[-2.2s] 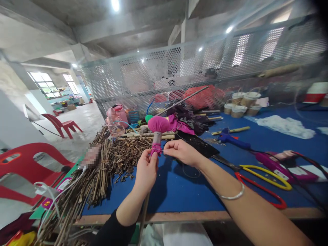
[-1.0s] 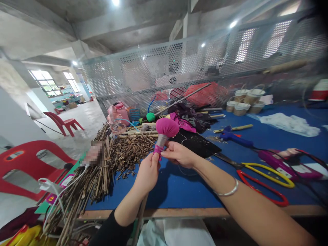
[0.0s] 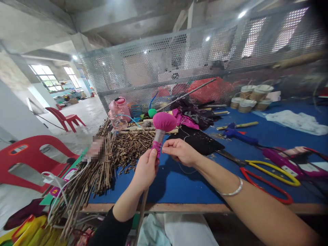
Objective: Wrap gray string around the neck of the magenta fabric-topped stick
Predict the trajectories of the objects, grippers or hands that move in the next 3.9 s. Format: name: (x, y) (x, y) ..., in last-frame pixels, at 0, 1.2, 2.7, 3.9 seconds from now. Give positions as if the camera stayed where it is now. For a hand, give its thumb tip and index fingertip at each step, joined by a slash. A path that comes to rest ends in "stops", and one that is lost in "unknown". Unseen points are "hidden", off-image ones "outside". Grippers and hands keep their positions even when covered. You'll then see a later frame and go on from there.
magenta fabric-topped stick: (158, 139) (155, 139) (170, 176) (167, 165)
gray string: (182, 169) (163, 148) (182, 173) (179, 164)
left hand: (157, 147)/(157, 158) (154, 149)/(156, 159) (168, 191)/(165, 207) (161, 178)/(160, 195)
right hand: (161, 148)/(165, 152) (159, 148)/(163, 152) (166, 195)/(162, 185) (166, 175)/(180, 188)

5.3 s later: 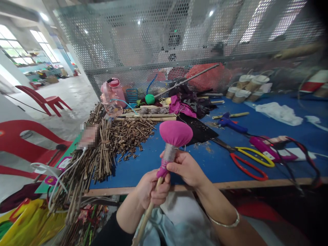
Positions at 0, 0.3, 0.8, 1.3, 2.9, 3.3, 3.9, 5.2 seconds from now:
magenta fabric-topped stick: (169, 154) (169, 152) (165, 149) (169, 158) (140, 151) stops
gray string: (185, 148) (185, 148) (173, 160) (177, 159) hidden hidden (188, 148) (188, 148)
small ball of gray string: hidden hidden hidden hidden (162, 98) (162, 98) (170, 115) (165, 113)
left hand: (165, 166)/(167, 179) (164, 163)/(163, 164) (160, 159)/(159, 165) (163, 171)/(168, 180) (137, 157)/(141, 161) (136, 157)/(140, 162) (136, 156)/(139, 162) (135, 155)/(139, 158)
right hand: (164, 165)/(161, 157) (163, 160)/(163, 157) (174, 159)/(177, 165) (166, 165)/(163, 161) unknown

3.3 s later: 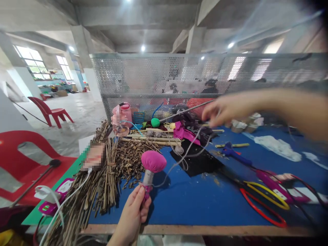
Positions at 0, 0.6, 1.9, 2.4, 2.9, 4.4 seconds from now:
magenta fabric-topped stick: (148, 179) (149, 179) (149, 180) (149, 179) (170, 185) (178, 203)
gray string: hidden (195, 178) (195, 178) (195, 178) (195, 178) (183, 203)
small ball of gray string: (178, 149) (177, 142) (171, 137) hidden hidden hidden
left hand: (146, 187)/(148, 192) (146, 185)/(147, 192) (145, 184)/(147, 187) (145, 185)/(147, 193) (167, 197)/(167, 197) (177, 219)/(176, 227)

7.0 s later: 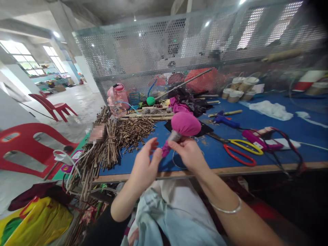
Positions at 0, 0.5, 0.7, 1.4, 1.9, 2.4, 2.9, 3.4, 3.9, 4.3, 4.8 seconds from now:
magenta fabric-topped stick: (173, 139) (165, 145) (164, 145) (165, 114) (160, 115) (160, 115) (159, 116) (165, 121) (159, 117) (161, 117) (165, 121)
gray string: (175, 160) (172, 157) (175, 150) (172, 142) (173, 138) (174, 140) (177, 144) (175, 143) (174, 141) (175, 140) (175, 143)
left hand: (160, 150)/(159, 140) (162, 155)/(162, 154) (161, 152)/(163, 154) (169, 118)/(164, 122) (161, 120)/(159, 125) (161, 121)/(158, 125) (160, 121)/(159, 125) (163, 125)/(169, 132) (159, 121)/(159, 127) (158, 120)/(162, 127) (166, 125)/(164, 128)
right hand: (169, 141)/(170, 144) (171, 156)/(172, 161) (170, 156)/(171, 163) (162, 116)/(166, 120) (165, 120)/(168, 124) (169, 119)/(170, 123) (168, 120)/(166, 123) (167, 121)/(166, 125) (165, 121)/(169, 125) (167, 120)/(171, 123) (163, 122)/(166, 126)

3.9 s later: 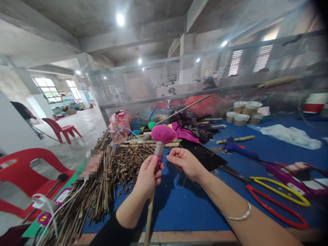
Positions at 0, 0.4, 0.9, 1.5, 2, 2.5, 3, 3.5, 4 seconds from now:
magenta fabric-topped stick: (159, 150) (161, 150) (167, 154) (159, 149) (167, 157) (158, 164) (153, 176) (155, 176) (158, 179)
gray string: (179, 181) (180, 181) (180, 182) (189, 181) (191, 183) (194, 164) (195, 184) stops
left hand: (159, 155)/(160, 161) (158, 156)/(163, 163) (167, 160)/(166, 162) (160, 155)/(159, 160) (168, 165)/(166, 172) (158, 172)/(159, 172) (152, 185)/(155, 186) (153, 185)/(156, 185) (157, 187)/(160, 183)
right hand: (166, 156)/(171, 160) (168, 155)/(173, 158) (164, 156)/(168, 159) (167, 155)/(173, 159) (171, 162)/(166, 161) (161, 178)/(163, 171) outside unknown

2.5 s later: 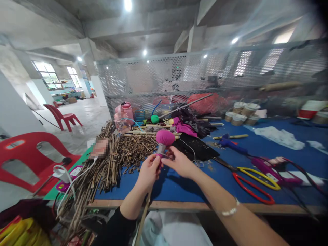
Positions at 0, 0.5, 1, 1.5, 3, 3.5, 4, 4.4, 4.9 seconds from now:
magenta fabric-topped stick: (161, 150) (156, 158) (158, 159) (161, 161) (168, 136) (163, 134) (168, 140) (167, 138) (168, 137)
gray string: (193, 152) (192, 167) (192, 167) (192, 167) (186, 161) (189, 166) stops
left hand: (162, 155)/(162, 156) (156, 165)/(157, 167) (157, 165)/(158, 167) (160, 167)/(162, 166) (165, 140)/(168, 150) (161, 140)/(163, 149) (165, 145)/(165, 156) (167, 143)/(165, 150) (163, 142)/(168, 149)
right hand: (164, 160)/(165, 156) (190, 238)/(192, 223) unknown

